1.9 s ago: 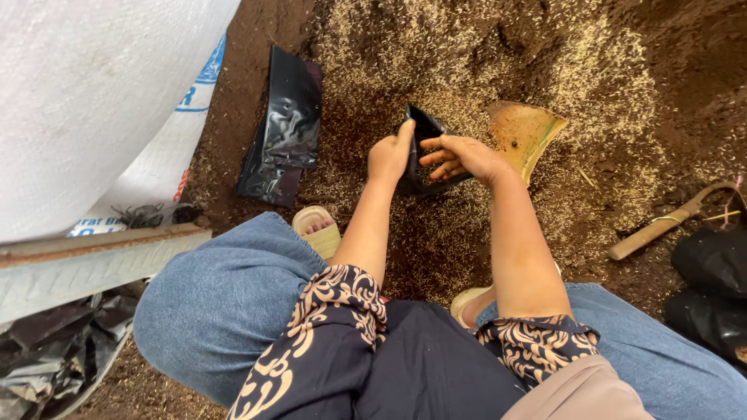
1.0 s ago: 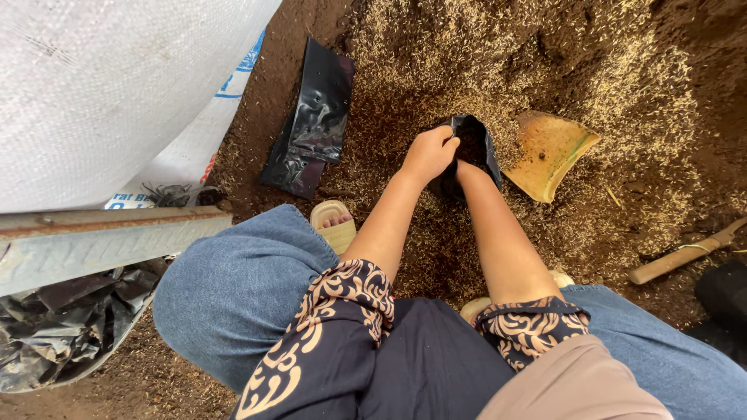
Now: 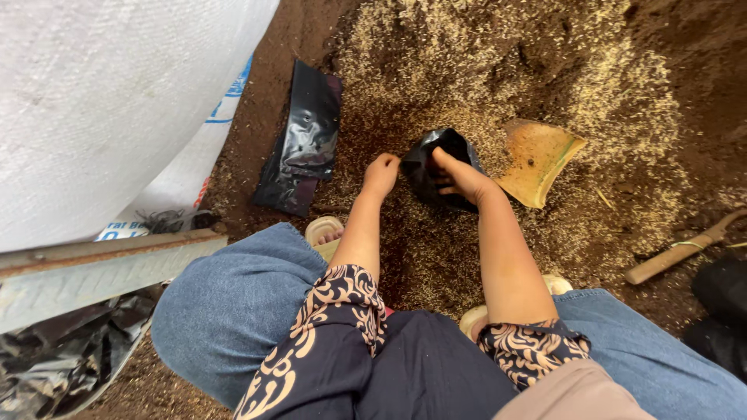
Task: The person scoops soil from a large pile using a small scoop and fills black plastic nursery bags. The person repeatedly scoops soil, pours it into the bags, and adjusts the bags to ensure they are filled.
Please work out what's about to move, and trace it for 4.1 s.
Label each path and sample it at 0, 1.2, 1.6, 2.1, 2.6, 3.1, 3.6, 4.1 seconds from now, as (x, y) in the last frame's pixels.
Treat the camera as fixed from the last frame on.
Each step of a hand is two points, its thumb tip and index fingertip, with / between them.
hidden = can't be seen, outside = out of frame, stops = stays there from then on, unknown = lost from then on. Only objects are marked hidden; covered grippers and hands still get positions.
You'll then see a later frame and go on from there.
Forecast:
black plastic nursery bag: (441, 170) (443, 175) (450, 176) (463, 170) (473, 171) (473, 181) (463, 183) (463, 173)
left hand: (396, 160)/(399, 160) (411, 183)/(398, 169) (429, 149)/(420, 149) (438, 165)/(423, 165) (462, 150)/(461, 153) (497, 213)/(484, 217) (447, 152)/(440, 156) (449, 143)/(432, 133)
right hand: (431, 163)/(434, 164) (454, 172)/(450, 171) (482, 184)/(486, 192) (494, 172)/(520, 152) (459, 179)/(456, 169) (462, 190)/(465, 178) (455, 206)/(463, 197) (452, 174)/(457, 160)

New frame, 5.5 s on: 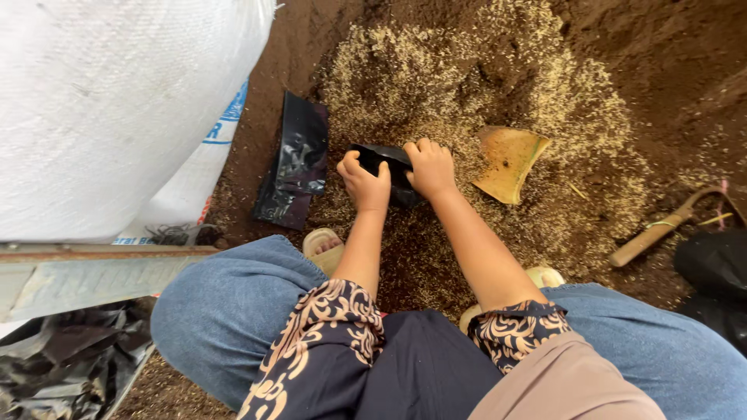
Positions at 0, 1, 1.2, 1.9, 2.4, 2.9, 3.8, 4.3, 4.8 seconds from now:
black plastic nursery bag: (391, 173) (396, 174) (396, 174) (396, 174) (396, 174) (394, 159) (394, 155) (397, 167) (397, 167)
yellow plastic scoop: (510, 162) (515, 163) (516, 164) (483, 176) (484, 173) (483, 135) (411, 117) (533, 185) (494, 206)
left hand: (386, 160)/(355, 150) (392, 220)/(361, 215) (427, 213)/(397, 222) (463, 179)/(427, 183) (457, 149)/(457, 136) (388, 189)/(368, 175) (385, 179)/(382, 183) (392, 219)/(395, 225) (466, 216)/(433, 210)
right hand: (408, 173)/(408, 147) (519, 165)/(567, 163) (532, 183)/(538, 173) (495, 195)/(503, 176) (496, 182)/(503, 175) (504, 135)/(502, 129) (446, 144)/(453, 88) (557, 198)/(574, 163) (512, 228)/(524, 203)

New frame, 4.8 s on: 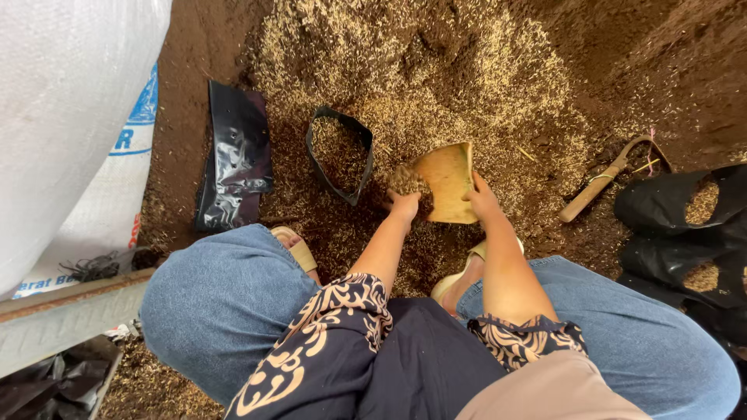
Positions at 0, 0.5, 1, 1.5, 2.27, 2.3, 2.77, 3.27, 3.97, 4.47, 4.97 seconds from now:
black plastic nursery bag: (340, 154) (340, 154) (341, 147) (342, 146) (360, 150) (365, 151) (401, 143) (403, 139) (404, 143) (414, 144) (402, 156)
yellow plastic scoop: (445, 182) (443, 133) (381, 116) (450, 157) (466, 159) stops
left hand: (419, 194)/(386, 191) (347, 129)/(350, 128) (319, 160)/(314, 162) (320, 153)/(302, 152) (325, 147)/(321, 148) (328, 146)/(324, 148) (360, 145)/(358, 145) (386, 151)/(386, 151) (396, 160)/(393, 161) (387, 148)/(376, 138) (375, 127)/(373, 129)
right hand: (466, 200)/(475, 172) (461, 153)/(466, 129) (411, 131)/(427, 82) (457, 151)/(471, 143) (405, 138)/(401, 133) (409, 137)/(405, 129) (439, 122)/(444, 126) (398, 159)/(392, 148) (405, 130)/(387, 129) (404, 152)/(399, 144) (423, 153)/(430, 160)

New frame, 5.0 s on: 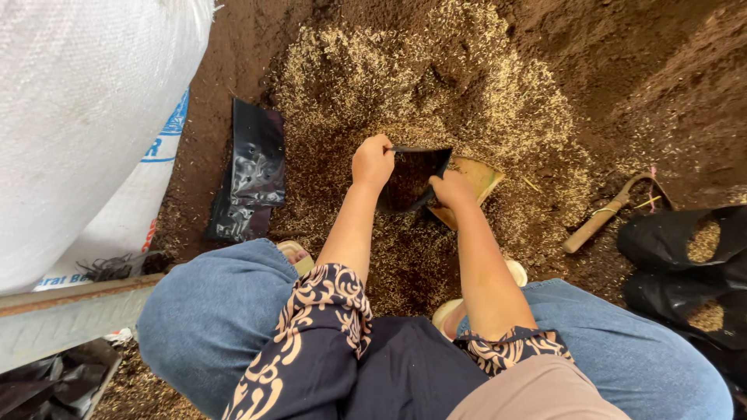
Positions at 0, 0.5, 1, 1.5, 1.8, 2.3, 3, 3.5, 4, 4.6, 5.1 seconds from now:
black plastic nursery bag: (412, 178) (410, 164) (423, 162) (418, 184) (414, 176) (406, 176) (401, 174) (400, 183) (414, 176) (738, 212) (708, 319)
left hand: (389, 150)/(387, 151) (386, 183)/(370, 169) (396, 150)/(397, 148) (416, 202)/(419, 200) (408, 195)/(411, 192) (393, 179)/(374, 183) (379, 174)/(360, 184) (375, 182)/(365, 196) (385, 167)/(383, 183) (413, 148)/(413, 160) (406, 165)/(403, 173)
right hand: (433, 177)/(439, 184) (440, 153)/(452, 136) (405, 164)/(405, 152) (412, 204)/(414, 184) (408, 183)/(410, 162) (441, 156)/(438, 152) (426, 163)/(446, 159) (436, 171)/(443, 167) (457, 171)/(459, 186) outside (741, 344)/(717, 334)

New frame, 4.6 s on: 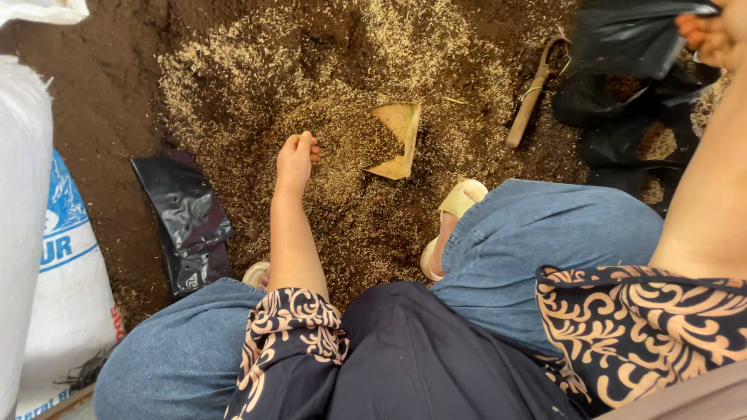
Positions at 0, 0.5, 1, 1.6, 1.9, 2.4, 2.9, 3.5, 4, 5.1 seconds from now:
black plastic nursery bag: (630, 37) (656, 149) hidden hidden hidden hidden hidden hidden hidden hidden
folded black plastic nursery bag: (182, 202) (182, 202) (182, 202) (172, 200) (169, 202) (180, 151) (218, 165) (246, 127) (261, 51) (210, 78)
left hand: (307, 132)/(316, 143) (310, 151)/(314, 159) (303, 171)/(303, 175) (212, 233)/(201, 254) (194, 228)/(198, 237) (190, 144)/(198, 143) (201, 162)/(210, 151) (227, 114)/(232, 111) (242, 50)/(250, 53) (188, 61)/(194, 69)
right hand: outside/(670, 23) (693, 156)/(670, 158) (508, 57)/(503, 77) (251, 150)/(262, 139) (267, 146)/(274, 139) (216, 162)/(219, 150) (212, 176)/(223, 167) (239, 108)/(244, 102) (274, 35)/(270, 40) (232, 68)/(236, 74)

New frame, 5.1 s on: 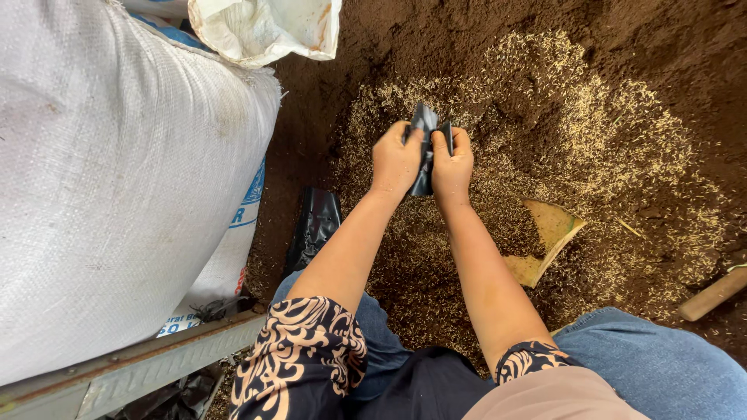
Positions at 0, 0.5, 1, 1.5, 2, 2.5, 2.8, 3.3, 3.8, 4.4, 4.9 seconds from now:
folded black plastic nursery bag: (425, 147) (431, 146) (430, 156) (437, 145) (386, 141) (406, 139) (461, 129) (480, 166) (471, 193) (463, 215) (461, 208)
left hand: (414, 125)/(413, 129) (393, 125)/(389, 127) (414, 139)/(409, 143) (435, 148)/(426, 156) (375, 120)/(368, 129) (397, 130)/(402, 138) (435, 146)/(416, 112) (471, 165)/(472, 156) (460, 183)/(467, 175) (460, 186)/(461, 184) (458, 183)/(462, 178)
right hand: (442, 134)/(441, 138) (470, 142)/(472, 138) (435, 142)/(447, 137) (469, 133)/(471, 137) (411, 181)/(417, 178) (450, 132)/(431, 147) (472, 124)/(469, 132) (483, 154)/(483, 157) (477, 184)/(475, 171) (464, 202)/(465, 187) (474, 194)/(471, 176)

